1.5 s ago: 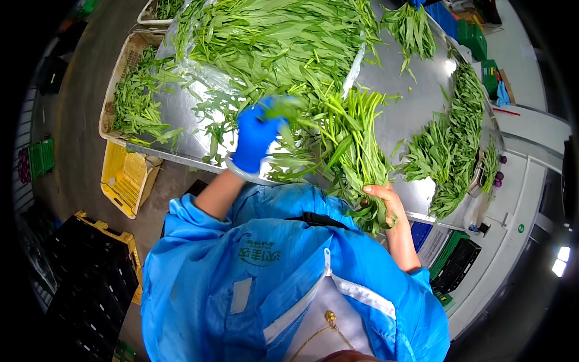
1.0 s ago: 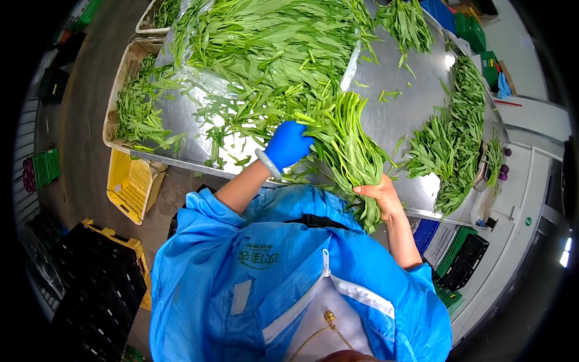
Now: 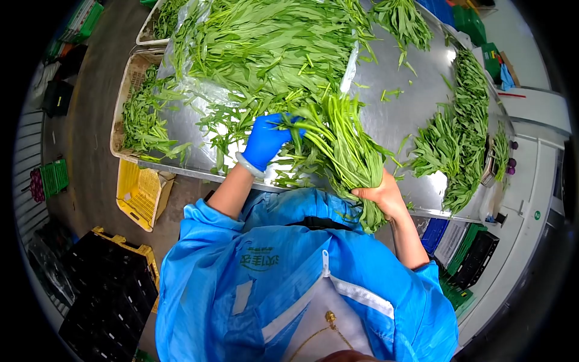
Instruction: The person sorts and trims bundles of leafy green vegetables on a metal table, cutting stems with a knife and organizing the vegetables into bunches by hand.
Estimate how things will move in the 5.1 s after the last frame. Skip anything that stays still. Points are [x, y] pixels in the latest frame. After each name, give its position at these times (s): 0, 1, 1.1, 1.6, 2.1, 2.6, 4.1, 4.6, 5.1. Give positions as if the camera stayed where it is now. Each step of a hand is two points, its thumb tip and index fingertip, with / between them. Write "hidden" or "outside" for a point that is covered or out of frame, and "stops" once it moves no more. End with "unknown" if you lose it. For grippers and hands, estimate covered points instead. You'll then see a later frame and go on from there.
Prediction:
bunch of water spinach: [346, 154] [335, 154] [334, 156] [325, 165] [324, 173] [325, 171] [322, 171] stops
left hand: [299, 131]/[301, 120] [311, 166]/[304, 159] [303, 165]/[298, 159] [274, 123]/[280, 122] [303, 162]/[306, 152] [285, 138]/[288, 127] [298, 142]/[300, 129] [291, 146]/[296, 130] [292, 140]/[293, 133]
right hand: [356, 193]/[360, 165] [352, 193]/[361, 162] [352, 194]/[360, 162] [359, 199]/[361, 163] [359, 206]/[359, 168] [365, 205]/[363, 170] [359, 205]/[358, 167] [370, 199]/[352, 169] [366, 205]/[356, 170]

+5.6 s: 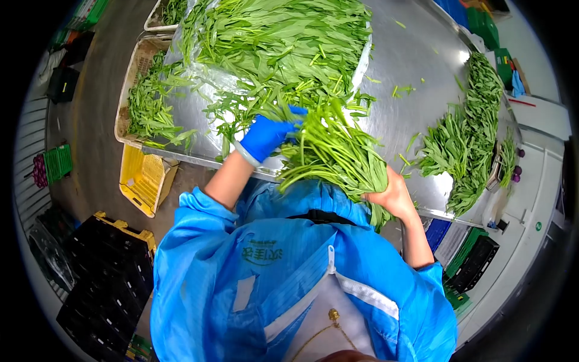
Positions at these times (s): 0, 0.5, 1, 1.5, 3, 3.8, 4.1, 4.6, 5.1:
bunch of water spinach: [342, 158] [350, 161] [361, 155] [357, 156] [349, 160] [347, 158] [360, 152] [355, 158] [355, 161]
left hand: [298, 126]/[302, 110] [288, 98]/[288, 90] [322, 146]/[315, 132] [297, 124]/[312, 114] [320, 141]/[308, 137] [266, 76]/[275, 74] [311, 142]/[307, 128] [264, 91]/[263, 89] [289, 100]/[287, 97]

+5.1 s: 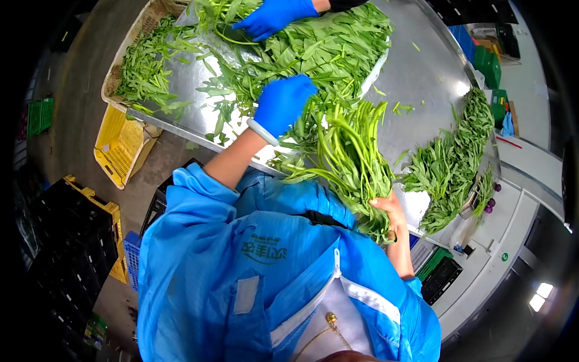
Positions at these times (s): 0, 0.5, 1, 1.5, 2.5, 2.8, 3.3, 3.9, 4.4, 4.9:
bunch of water spinach: [358, 165] [371, 160] [374, 165] [376, 166] [333, 129] [324, 125] [331, 132] [327, 138] [334, 147] [342, 149]
left hand: [312, 90]/[309, 87] [317, 153]/[320, 137] [291, 120]/[281, 91] [269, 98]/[267, 83] [332, 109]/[350, 84] [322, 96]/[349, 80] [339, 108]/[353, 100] [333, 115]/[346, 112] [343, 129]/[352, 120] [357, 138]/[365, 126]
right hand: [372, 200]/[371, 176] [378, 192]/[378, 171] [382, 199]/[381, 174] [383, 199]/[381, 180] [325, 190]/[348, 142] [374, 154]/[393, 129] [385, 128]/[390, 118] [359, 123]/[367, 135] [378, 139]/[385, 147] [389, 140]/[394, 144]

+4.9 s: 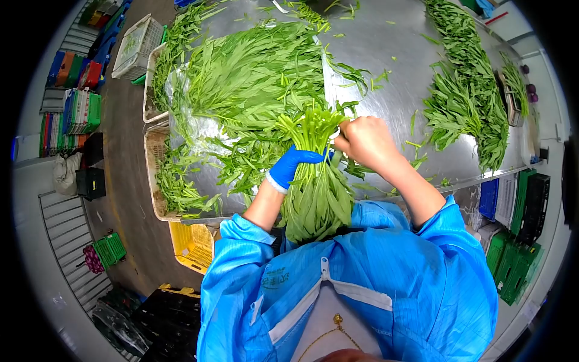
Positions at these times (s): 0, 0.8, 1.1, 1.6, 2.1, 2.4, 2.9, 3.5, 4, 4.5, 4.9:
bunch of water spinach: [315, 174] [312, 170] [306, 169] [288, 163] [329, 126] [361, 140] [374, 128] [368, 138] [366, 140] [370, 140] [372, 140]
left hand: [318, 158]/[325, 140] [313, 156]/[326, 139] [305, 156]/[321, 132] [274, 146]/[283, 115] [357, 164]/[367, 159] [371, 161]/[385, 153] [346, 163]/[343, 152] [363, 166]/[365, 162] [369, 166]/[371, 164] [367, 163]/[370, 163] [363, 160]/[367, 158]
right hand: [342, 140]/[351, 138] [351, 123]/[356, 123] [363, 117]/[358, 95] [362, 109]/[361, 114] [370, 172]/[356, 148] [359, 181]/[352, 170] [366, 178]/[363, 165] [368, 169]/[362, 168] [363, 179]/[365, 166] [370, 173]/[367, 165] [374, 169]/[372, 164]

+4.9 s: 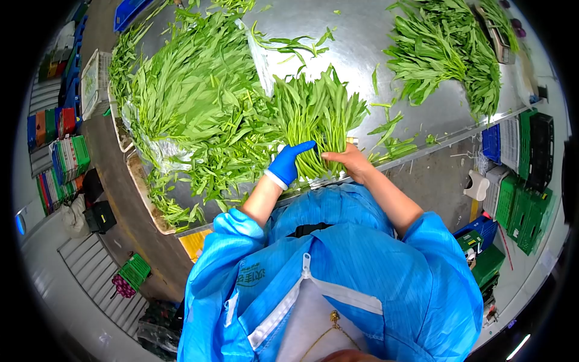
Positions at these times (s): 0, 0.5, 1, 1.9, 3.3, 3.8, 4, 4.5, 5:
bunch of water spinach: [317, 119] [312, 121] [254, 119] [313, 138] [444, 96] [435, 90] [436, 81] stops
left hand: [310, 146]/[317, 141] [303, 152]/[306, 146] [266, 135]/[266, 114] [322, 163]/[323, 154] [398, 138]/[404, 131] [351, 131]/[353, 125] [387, 151]/[389, 144] [384, 174]/[386, 167] [383, 187]/[383, 176]
right hand: [324, 155]/[323, 147] [330, 151]/[326, 148] [384, 94]/[379, 93] [317, 188]/[312, 162] [475, 106]/[473, 95] [448, 110]/[446, 104] [450, 119]/[450, 114] [410, 175]/[411, 165] [417, 218]/[415, 214]

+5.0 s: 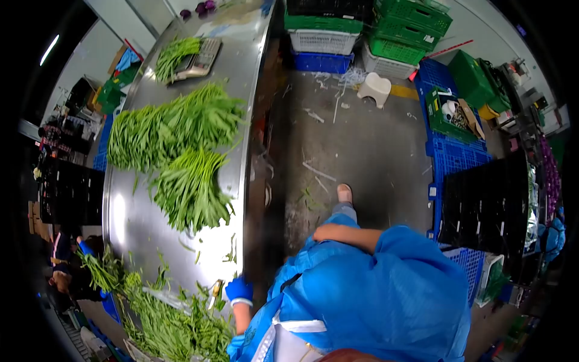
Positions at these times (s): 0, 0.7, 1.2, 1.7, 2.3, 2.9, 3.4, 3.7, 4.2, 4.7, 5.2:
left hand: [250, 284]/[243, 279] [309, 122]/[302, 113] [269, 68]/[253, 64] [267, 65]/[253, 62] [274, 66]/[252, 61] [269, 58]/[260, 66] outside outside outside stops
right hand: [319, 242]/[317, 241] [408, 140]/[406, 138] [403, 67]/[401, 64] [389, 49]/[385, 47] [367, 23]/[364, 24] outside outside stops

